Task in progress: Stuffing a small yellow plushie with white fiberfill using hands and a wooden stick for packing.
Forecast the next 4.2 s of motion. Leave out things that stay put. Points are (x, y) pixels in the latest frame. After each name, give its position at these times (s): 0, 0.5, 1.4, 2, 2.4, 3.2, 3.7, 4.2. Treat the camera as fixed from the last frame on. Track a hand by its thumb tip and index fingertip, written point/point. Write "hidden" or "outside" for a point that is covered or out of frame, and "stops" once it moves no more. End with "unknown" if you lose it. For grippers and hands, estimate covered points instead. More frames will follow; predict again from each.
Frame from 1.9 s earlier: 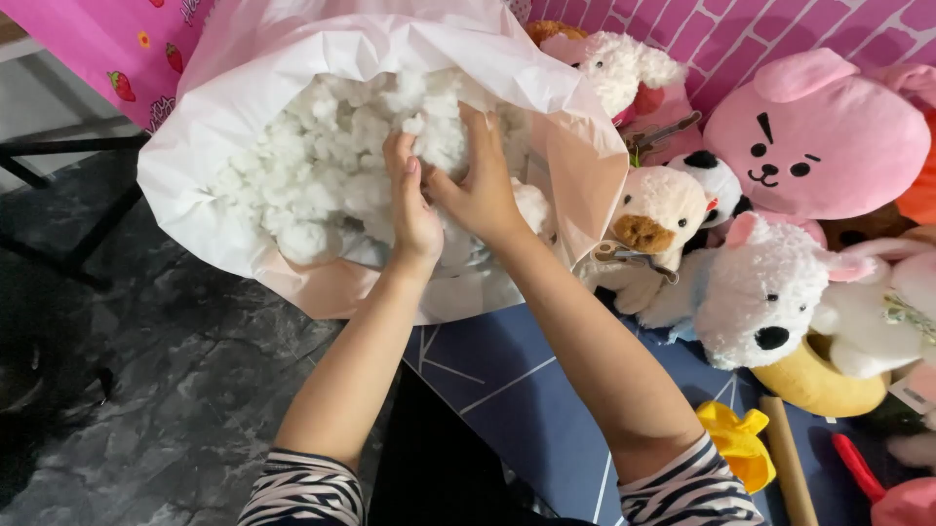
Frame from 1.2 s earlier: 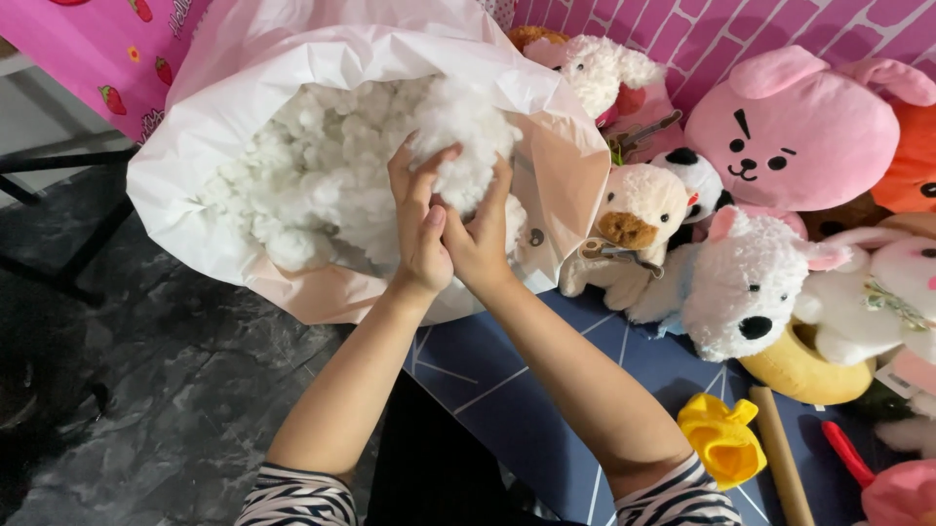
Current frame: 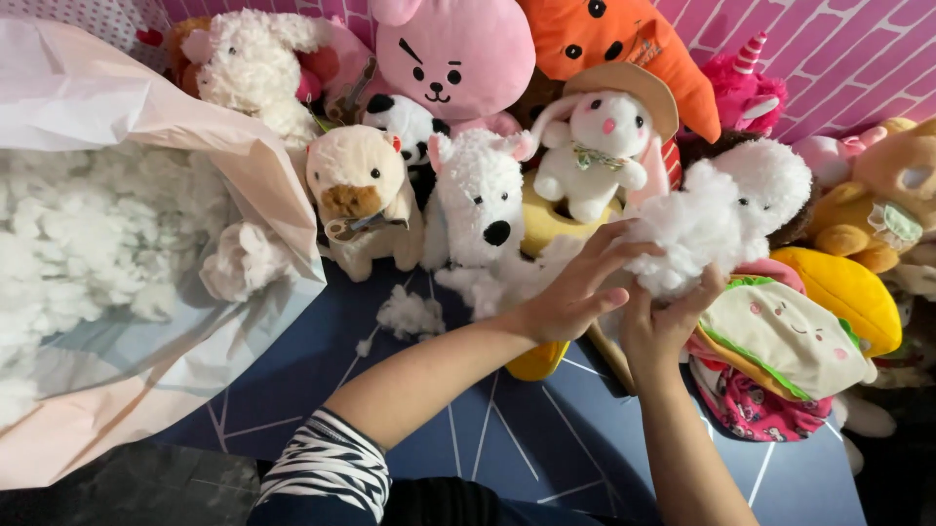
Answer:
large clump of white fiberfill: (684, 234) (619, 266) (624, 274) stops
large clump of white fiberfill: hidden hidden hidden (107, 237) (109, 237) (122, 216) (123, 219) (165, 221)
left hand: (627, 301)/(663, 253) (607, 273)/(611, 273) (407, 284)/(417, 280) (36, 284)/outside (85, 249)/(80, 248) (132, 239)/(96, 229) (155, 264)/(113, 232) (179, 292)/(119, 236)
right hand: (644, 277)/(704, 258) (618, 310)/(633, 278) (505, 285)/(497, 259) (175, 246)/(154, 208) (137, 227)/(157, 209) (138, 223)/(161, 210) (145, 244)/(129, 207) (207, 250)/(180, 209)

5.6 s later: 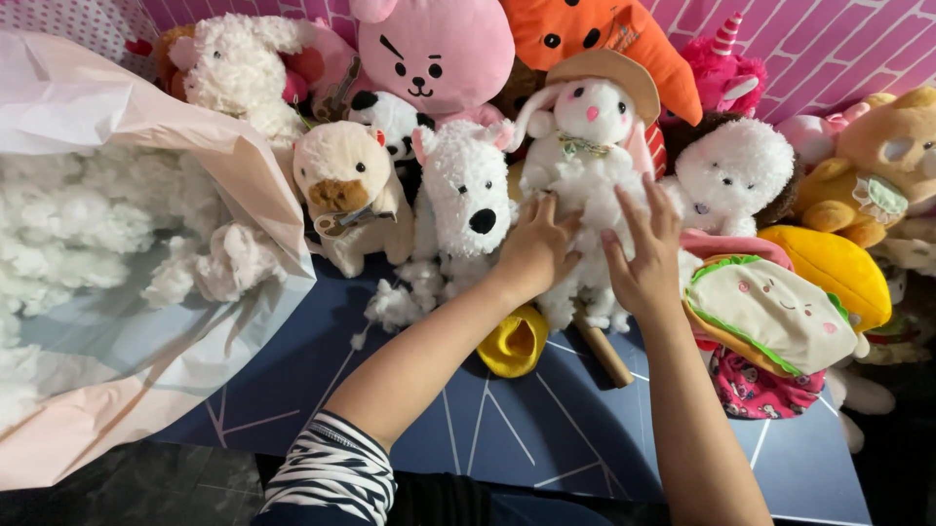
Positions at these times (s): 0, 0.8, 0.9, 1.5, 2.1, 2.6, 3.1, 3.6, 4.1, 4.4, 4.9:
small yellow plushie: (513, 342) (513, 342) (513, 342) (513, 342) (507, 334) (505, 369) (462, 369) (450, 335) stops
small loose clump of white fiberfill: (399, 298) (399, 298) (399, 298) (399, 298) (427, 296) (491, 299) (529, 283) (495, 274) stops
left hand: (578, 256)/(577, 219) (593, 298)/(589, 225) (567, 296)/(565, 241) (445, 308)/(426, 259) (405, 292)/(397, 275) (473, 300)/(474, 295) (519, 279)/(521, 268) (409, 318)/(414, 288) (387, 348)/(396, 314) (407, 351)/(410, 319) (396, 318)/(397, 313)
right hand: (603, 232)/(616, 188) (627, 247)/(645, 200) (636, 248)/(658, 199) (685, 272)/(688, 257) (512, 366)/(520, 342) (498, 409)/(502, 397) (462, 414)/(461, 395) (469, 364)/(471, 350) (503, 343)/(494, 338) (534, 305)/(520, 321) (528, 306)/(519, 322)

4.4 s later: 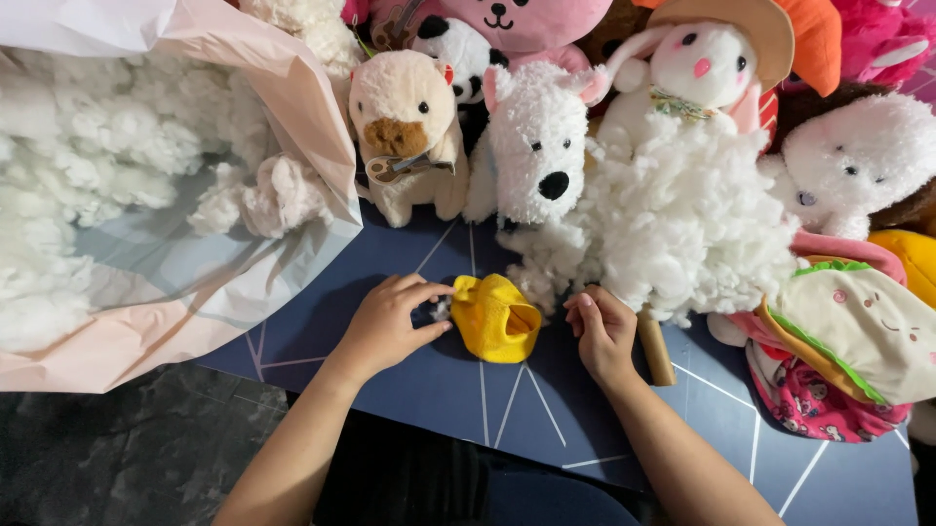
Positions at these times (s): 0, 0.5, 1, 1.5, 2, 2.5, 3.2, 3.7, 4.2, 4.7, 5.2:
small yellow plushie: (496, 317) (496, 317) (496, 317) (499, 322) (498, 320) (480, 335) (477, 326) (478, 312) (486, 312) (509, 325) (502, 328)
small tuft of white fiberfill: hidden hidden hidden hidden (525, 291) (525, 291) (537, 303) (545, 320) (543, 305) (522, 290) (531, 302)
left hand: (444, 325)/(451, 291) (436, 288)/(438, 283) (502, 293)/(507, 276) (496, 302)/(502, 265) (485, 287)/(480, 275) (454, 282)/(459, 282) (461, 283)/(466, 283) (459, 262)/(467, 259) (496, 316)/(461, 303) (509, 317)/(506, 305) (514, 308)/(503, 303)
right hand: (585, 293)/(566, 308) (578, 293)/(564, 308) (537, 326)/(525, 299) (531, 324)/(519, 294) (570, 285)/(575, 259) (548, 318)/(521, 306) (554, 305)/(537, 286) (534, 326)/(532, 317) (564, 302)/(563, 296) (531, 309)/(528, 307) (522, 324)/(526, 332)

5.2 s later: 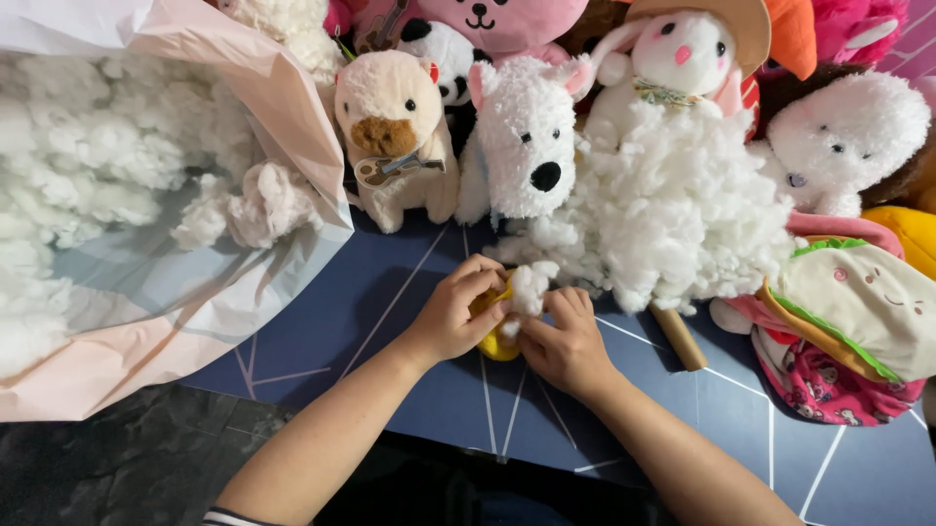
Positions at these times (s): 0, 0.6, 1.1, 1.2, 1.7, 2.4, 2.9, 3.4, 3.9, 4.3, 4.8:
small yellow plushie: (500, 321) (511, 319) (507, 317) (508, 316) (500, 303) (498, 297) (503, 305) (501, 298) (492, 298) stops
small tuft of white fiberfill: (528, 289) (520, 303) (525, 305) (525, 304) (512, 283) (499, 294) (510, 287) (503, 291) (496, 290) stops
left hand: (511, 302)/(500, 299) (512, 297)/(504, 297) (507, 292)/(499, 297) (505, 293)/(497, 294) (491, 269)/(491, 271) (478, 261)/(475, 274) (492, 279)/(489, 286) (479, 265)/(478, 275) (475, 268)/(475, 273) stops
right hand: (520, 320)/(525, 327) (518, 317)/(523, 320) (543, 313)/(546, 292) (534, 319)/(551, 262) (515, 281)/(524, 269) (485, 351)/(510, 272) (506, 292)/(509, 291) (486, 335)/(515, 257) (491, 315)/(482, 280) (508, 296)/(497, 281) (508, 300)/(499, 294)

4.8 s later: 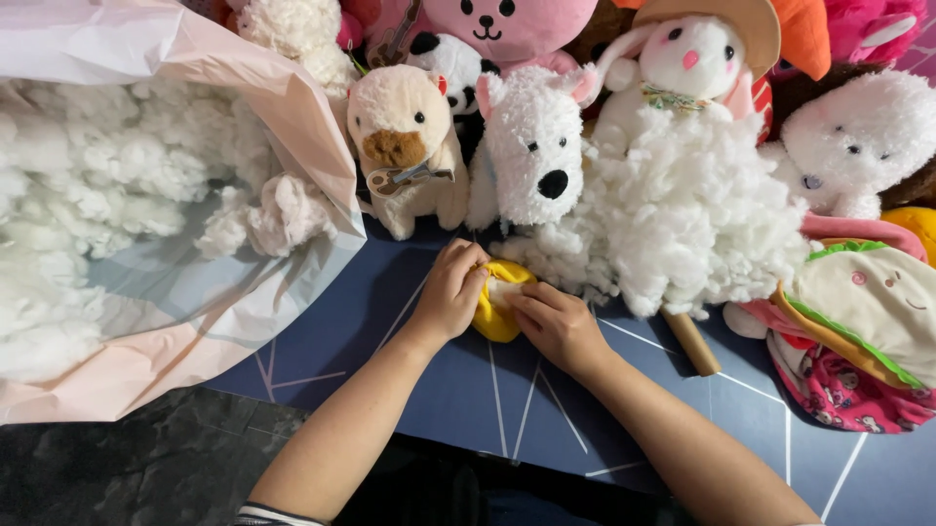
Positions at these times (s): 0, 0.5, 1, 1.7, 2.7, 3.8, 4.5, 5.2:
small yellow plushie: (500, 300) (509, 319) (503, 294) (503, 299) (493, 287) (491, 285) (497, 286) (488, 259)
left hand: (483, 270)/(482, 274) (508, 289)/(507, 303) (481, 271)/(483, 279) (473, 260)/(481, 275) (471, 248)/(478, 229) (478, 254)/(478, 236) (496, 273)/(458, 297) (473, 251)/(471, 235)
right hand: (517, 305)/(508, 299) (496, 316)/(500, 319) (487, 330)/(481, 299) (512, 291)/(522, 282) (508, 305)/(521, 303) (560, 260)/(553, 244) (561, 282)/(573, 285) (550, 278)/(558, 263)

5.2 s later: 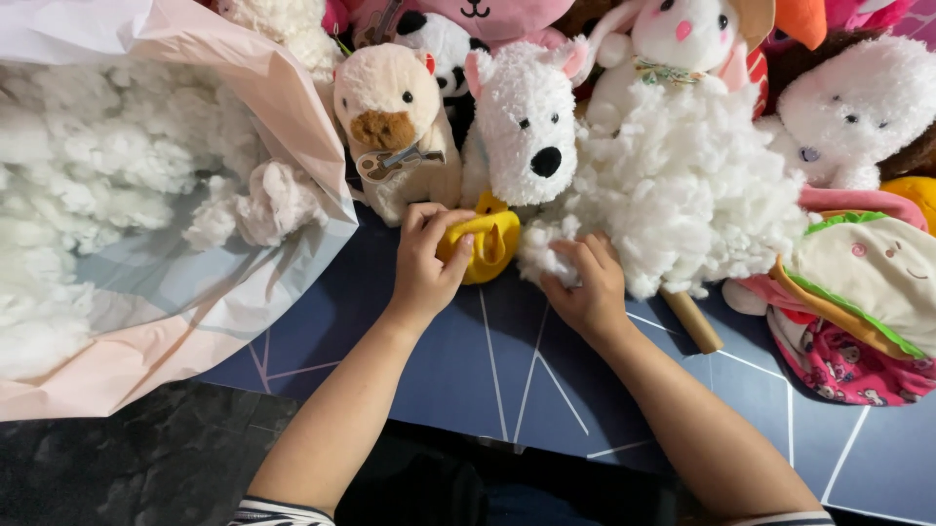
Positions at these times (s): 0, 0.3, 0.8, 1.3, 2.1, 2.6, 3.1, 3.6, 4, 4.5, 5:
small yellow plushie: (483, 243) (478, 240) (487, 251) (491, 254) (504, 282) (506, 285) (508, 281) (507, 259) stops
fluffy tuft of white fiberfill: (547, 250) (543, 263) (536, 271) (545, 262) (511, 271) (504, 277) (523, 265) (507, 240) (520, 240) (513, 260) (504, 254)
left hand: (467, 235)/(464, 218) (480, 240)/(445, 232) (480, 238)/(474, 242) (472, 260)/(471, 237) (491, 254)/(500, 259) (498, 258)/(507, 266) (502, 260)/(501, 270) (475, 241)/(477, 247) (492, 255)/(494, 259) (491, 246)/(494, 255) (486, 239)/(489, 249)
right hand: (545, 261)/(553, 245) (539, 272)/(555, 266) (535, 283)/(547, 274) (550, 270)/(562, 264) (514, 283)/(520, 276) (517, 286)/(518, 288) (527, 271)/(532, 261) (495, 298)/(489, 271) (486, 304)/(491, 265) (486, 306)/(491, 290) (509, 284)/(523, 240)

